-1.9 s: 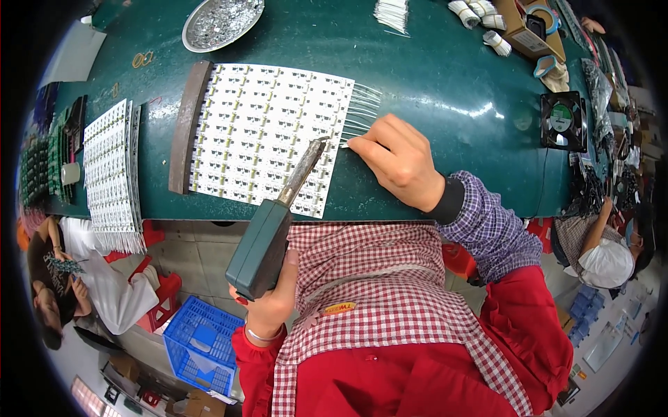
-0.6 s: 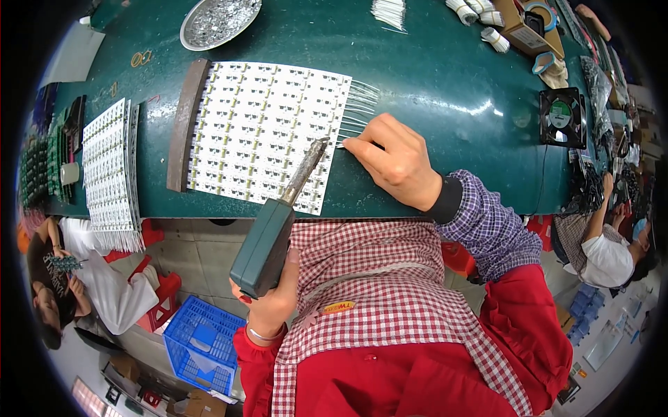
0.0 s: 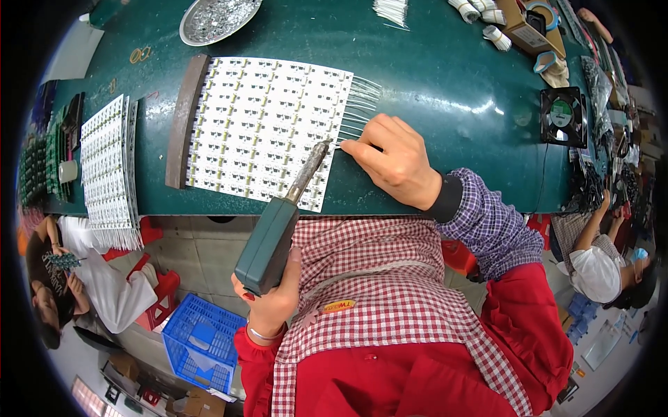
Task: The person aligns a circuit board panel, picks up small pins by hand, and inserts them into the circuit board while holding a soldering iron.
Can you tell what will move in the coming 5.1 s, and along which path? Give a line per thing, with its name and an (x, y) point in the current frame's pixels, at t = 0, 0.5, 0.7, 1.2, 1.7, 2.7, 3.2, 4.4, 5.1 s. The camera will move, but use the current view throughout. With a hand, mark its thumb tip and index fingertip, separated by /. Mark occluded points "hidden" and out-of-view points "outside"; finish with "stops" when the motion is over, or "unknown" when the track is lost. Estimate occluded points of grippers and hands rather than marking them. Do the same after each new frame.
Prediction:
dark green soldering gun: (277, 222) (280, 222) (270, 227) (269, 228) (277, 228) (273, 232) (279, 232) (278, 236) (264, 234)
small bunch of white pins: (339, 146) (340, 146) (340, 146) (350, 157) (337, 154) (337, 155) (337, 156) (335, 163) hidden
left hand: (296, 250)/(286, 241) (294, 250)/(283, 237) (294, 257)/(275, 238) (292, 255)/(278, 243) (295, 255)/(285, 247) (293, 259)/(281, 250) (294, 258)/(284, 249) (293, 263)/(283, 255) (284, 261)/(266, 243)
right hand: (354, 153)/(349, 145) (353, 153)/(349, 146) (354, 152)/(350, 145) (366, 163)/(359, 153) (352, 158)/(348, 151) (351, 161)/(347, 154) (350, 161)/(346, 157) (347, 168)/(344, 163) (346, 169)/(345, 165)

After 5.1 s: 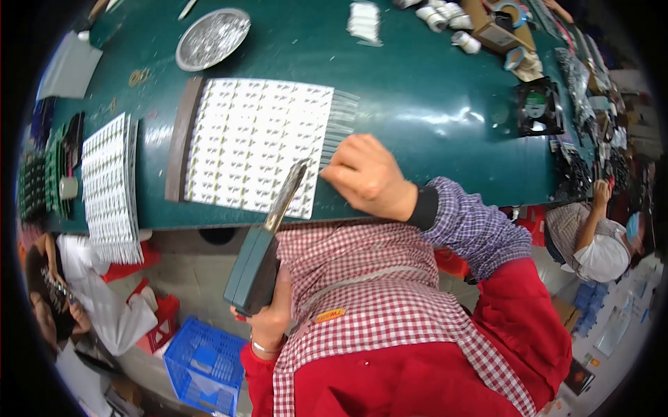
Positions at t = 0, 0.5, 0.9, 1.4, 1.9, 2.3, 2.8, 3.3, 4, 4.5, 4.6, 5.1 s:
dark green soldering gun: (259, 246) (261, 236) (256, 234) (255, 239) (243, 248) (260, 257) (270, 258) (273, 256) (264, 260) (266, 263) (266, 264) (274, 261)
small bunch of white pins: hidden hidden (361, 36) (358, 44) (332, 141) (318, 181) (318, 183) (320, 182) (325, 184) (320, 189) stops
left hand: (279, 271)/(261, 254) (279, 260)/(262, 245) (275, 256)/(259, 240) (275, 263)/(257, 246) (274, 274)/(245, 250) (283, 280)/(269, 265) (289, 281)/(274, 268) (293, 281)/(280, 271) (288, 284)/(273, 272) (289, 287)/(274, 274) (290, 286)/(275, 273) (294, 284)/(283, 276)
right hand: (332, 179)/(330, 175) (368, 46)/(366, 39) (368, 41)/(364, 39) (367, 48)/(369, 45) (347, 140)/(348, 134) (336, 188)/(331, 180) (342, 189)/(331, 181) (343, 190)/(332, 181) (345, 191)/(336, 181) (340, 192)/(331, 185) stops

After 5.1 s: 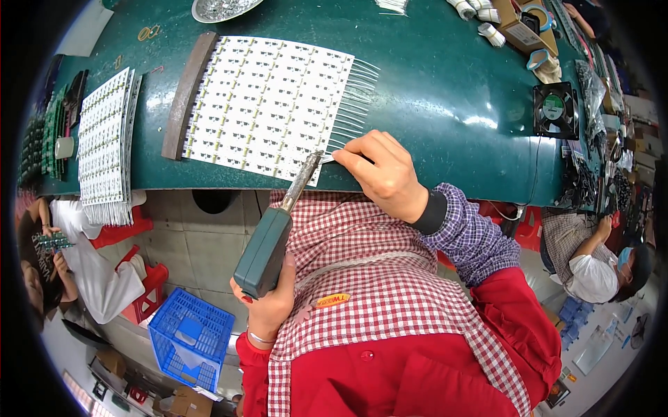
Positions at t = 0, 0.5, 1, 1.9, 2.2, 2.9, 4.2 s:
dark green soldering gun: (271, 230) (264, 233) (265, 234) (268, 239) (267, 239) (260, 242) (267, 244)
left hand: (290, 257)/(280, 248) (287, 261)/(271, 244) (289, 264)/(270, 244) (288, 265)/(274, 254) (288, 267)/(272, 251) (285, 268)/(268, 251) (288, 272)/(271, 255)

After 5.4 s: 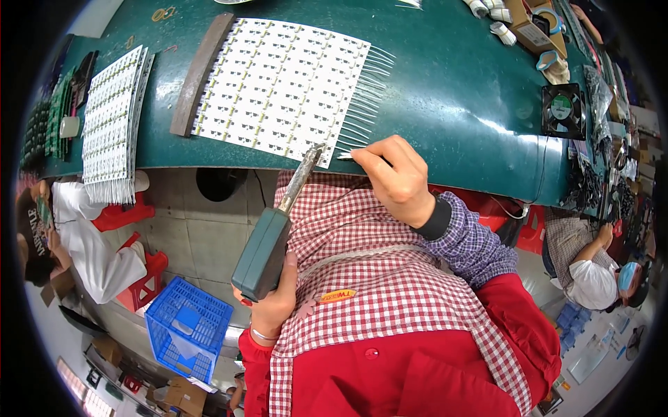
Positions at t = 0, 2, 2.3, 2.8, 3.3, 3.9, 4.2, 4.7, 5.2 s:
dark green soldering gun: (270, 229) (265, 236) (270, 238) (277, 236) (271, 241) (265, 242) (271, 242) (276, 237) (257, 244)
small bunch of white pins: (345, 156) (353, 167) (333, 163) (332, 164) (333, 162) (338, 173) (328, 168) stops
left hand: (293, 258)/(275, 240) (289, 262)/(270, 242) (292, 267)/(274, 249) (293, 263)/(283, 253) (294, 266)/(276, 250) (289, 267)/(270, 250) (290, 266)/(275, 255) (292, 263)/(281, 256) (277, 266)/(263, 249)
right hand: (367, 162)/(359, 153) (373, 172)/(365, 164) (354, 169)/(344, 163) (354, 169)/(343, 165) (353, 169)/(343, 163) (359, 179)/(353, 171) (350, 174)/(341, 167) stops

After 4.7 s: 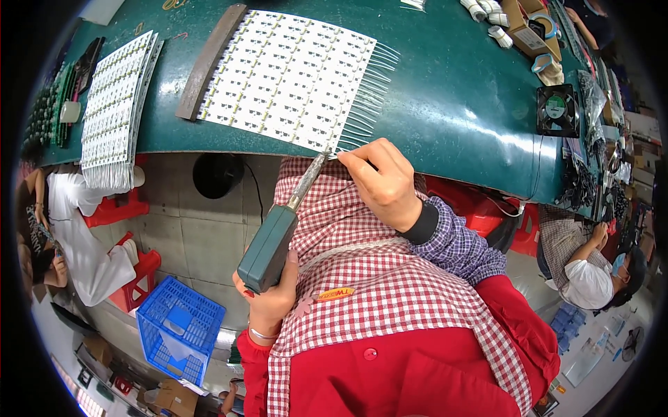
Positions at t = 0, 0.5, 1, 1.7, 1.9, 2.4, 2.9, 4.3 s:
dark green soldering gun: (277, 227) (257, 234) (256, 180) (241, 134) (227, 123) (229, 100) (214, 103) (236, 68)
small bunch of white pins: (334, 156) (333, 156) (375, 136) (392, 30) (379, 27) (398, 27) hidden hidden
left hand: (293, 255)/(282, 247) (276, 258)/(263, 240) (282, 210)/(261, 186) (267, 160)/(248, 140) (257, 142)/(243, 130) (263, 132)/(247, 131) (246, 142)/(235, 129) (238, 113)/(239, 118)
right hand: (353, 167)/(345, 156) (353, 167)/(343, 155) (393, 139)/(389, 134) (401, 35)/(402, 33) (389, 33)/(386, 33) (409, 31)/(408, 30) (409, 55)/(408, 56) (423, 67)/(427, 64)

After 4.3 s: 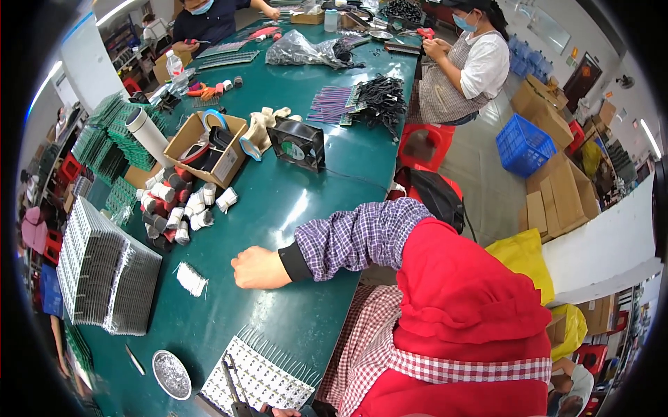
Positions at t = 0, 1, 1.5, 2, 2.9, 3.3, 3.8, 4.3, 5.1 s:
dark green soldering gun: (238, 402) (254, 412) (263, 406) (267, 398) (268, 398) (265, 394) outside (263, 410) (267, 402)
left hand: (272, 411)/(275, 409) (285, 410)/(260, 412) (287, 405)/(269, 407) (288, 400)/(279, 402) (292, 399)/(278, 402) (289, 395)/(279, 399) outside (285, 411)/(266, 414) (288, 404)/(276, 405)
right hand: (256, 280)/(254, 275) (245, 302)/(242, 304) (244, 336)/(234, 342) stops

